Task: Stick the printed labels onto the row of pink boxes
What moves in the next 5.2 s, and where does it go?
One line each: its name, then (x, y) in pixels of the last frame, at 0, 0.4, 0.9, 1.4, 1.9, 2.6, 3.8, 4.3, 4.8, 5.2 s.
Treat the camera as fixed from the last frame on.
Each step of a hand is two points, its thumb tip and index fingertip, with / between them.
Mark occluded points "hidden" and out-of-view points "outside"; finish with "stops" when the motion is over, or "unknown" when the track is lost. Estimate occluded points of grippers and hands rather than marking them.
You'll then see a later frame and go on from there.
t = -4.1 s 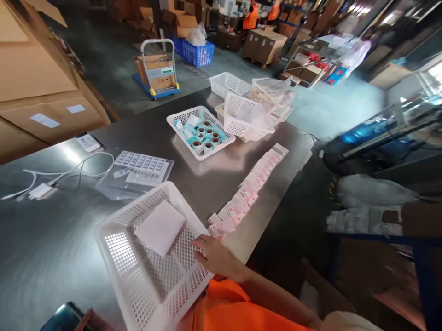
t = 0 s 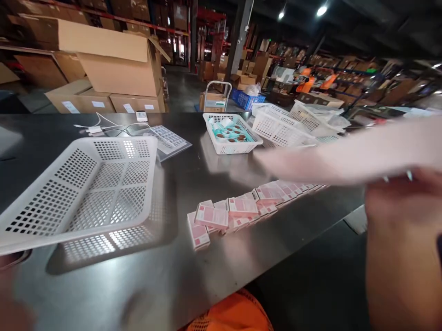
sheet of printed labels: (352, 154) (313, 220) (283, 270) (267, 282) (268, 283) (268, 285) (280, 282) (289, 240) (307, 256) (275, 278)
small pink box: (198, 231) (209, 227) (181, 234) (181, 224) (183, 223) hidden (188, 229) stops
small pink box: (212, 216) (221, 214) (200, 228) (198, 223) (198, 220) (202, 224) stops
small pink box: (243, 206) (243, 206) (243, 206) (243, 206) (243, 206) (243, 206) (242, 201) (163, 238) (168, 235) (173, 229)
small pink box: (269, 193) (269, 193) (269, 193) (269, 193) (269, 193) (269, 193) (269, 193) (269, 194) (263, 206) (172, 252)

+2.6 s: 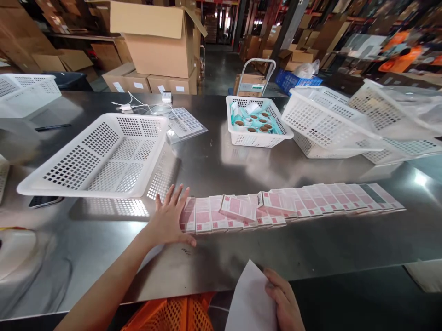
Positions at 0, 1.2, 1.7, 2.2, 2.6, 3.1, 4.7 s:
sheet of printed labels: (249, 302) (260, 306) (290, 264) (304, 296) (233, 309) (207, 295) (121, 250)
small pink box: (239, 208) (239, 202) (155, 215) (156, 215) (163, 209) stops
small pink box: (278, 202) (278, 202) (279, 202) (262, 215) (146, 232) (140, 216) hidden
left hand: (200, 239)/(192, 190) (231, 210)/(238, 186) (156, 208)/(149, 197) (165, 208)/(163, 195) (156, 245)/(162, 210) (132, 217)/(140, 223) (107, 211)/(115, 200)
right hand: (268, 284)/(262, 276) (277, 284)/(271, 285) (285, 218)/(295, 198) (277, 217)/(264, 198) (211, 250)/(205, 214) (200, 257)/(196, 237) (148, 236)/(152, 225)

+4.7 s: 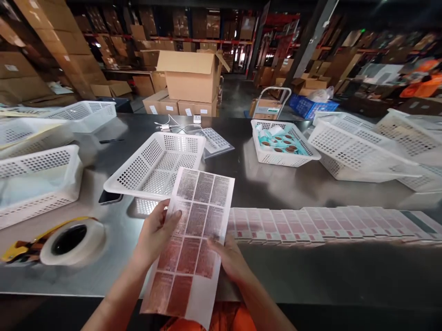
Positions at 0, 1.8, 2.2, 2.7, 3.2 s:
sheet of printed labels: (189, 245) (212, 276) (161, 283) (149, 275) (153, 275)
left hand: (180, 210)/(179, 202) (208, 240)/(208, 243) (173, 237)/(178, 242) (163, 231)/(171, 232) (168, 230)/(175, 234)
right hand: (211, 235)/(207, 227) (226, 242)/(220, 231) (192, 238)/(183, 235) (179, 226)/(170, 218) (184, 229)/(176, 222)

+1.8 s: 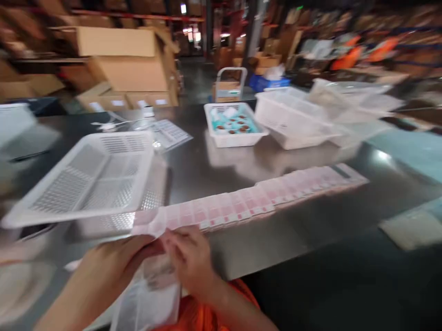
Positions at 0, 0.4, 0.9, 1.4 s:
sheet of printed labels: (148, 290) (83, 324) (65, 321) (71, 318)
left hand: (145, 250)/(151, 251) (104, 260)/(114, 263) (92, 257)/(107, 253) (96, 253)/(110, 254)
right hand: (166, 246)/(158, 236) (127, 253)/(113, 255) (109, 245)/(93, 240) (117, 246)/(104, 242)

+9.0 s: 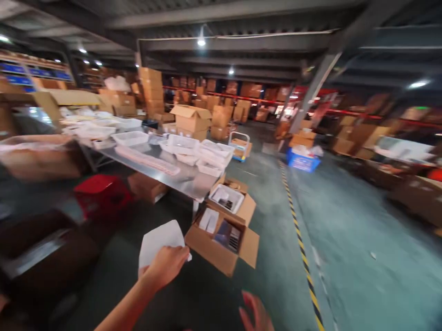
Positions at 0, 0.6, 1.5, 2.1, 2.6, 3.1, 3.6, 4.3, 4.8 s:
sheet of printed labels: (159, 246) (139, 200) (105, 148) (116, 136) (127, 135) (116, 143) (99, 144) (107, 142) (109, 141)
single printed label: hidden hidden hidden hidden hidden (114, 139) (115, 136) (125, 140) (123, 141)
left hand: (184, 253)/(184, 259) (156, 191)/(156, 195) (113, 145)/(116, 145) (115, 136)/(118, 134) (126, 135)/(130, 133) (114, 138)/(118, 139) (101, 137)/(100, 138) (121, 139)/(124, 141) (121, 141)/(118, 143)
right hand: (240, 284)/(239, 279) (157, 194)/(154, 192) (115, 148)/(112, 146) (118, 139)/(115, 137) (126, 135)/(127, 136) (111, 139)/(111, 140) (115, 136)/(117, 137) (125, 138)/(129, 141) (123, 138)/(126, 141)

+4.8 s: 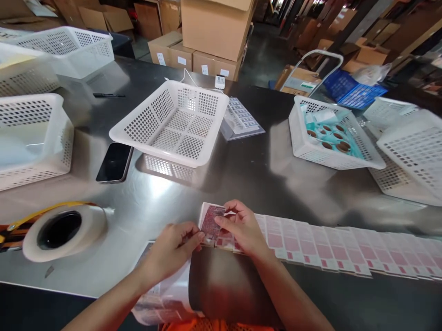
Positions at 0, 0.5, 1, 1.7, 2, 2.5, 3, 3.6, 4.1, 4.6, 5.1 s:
sheet of printed labels: (164, 292) (169, 281) (177, 271) (176, 257) (177, 257) (178, 258) (180, 257) (179, 285) outside outside (129, 280)
left hand: (204, 232)/(199, 248) (205, 228)/(193, 248) (205, 226)/(192, 244) (205, 224)/(195, 243) (205, 224)/(194, 242) (206, 223)/(195, 242) (205, 223)/(193, 241) (205, 231)/(189, 239) (166, 268)/(156, 274) (161, 269)/(154, 271) (200, 236)/(196, 229)
right hand: (216, 217)/(221, 213) (218, 206)/(219, 212) (217, 206)/(218, 213) (217, 205)/(219, 214) (217, 205)/(219, 213) (217, 206)/(219, 214) (218, 206)/(218, 213) (221, 204)/(221, 202) (226, 218)/(221, 212) (214, 224)/(191, 230) (202, 263)/(216, 201)

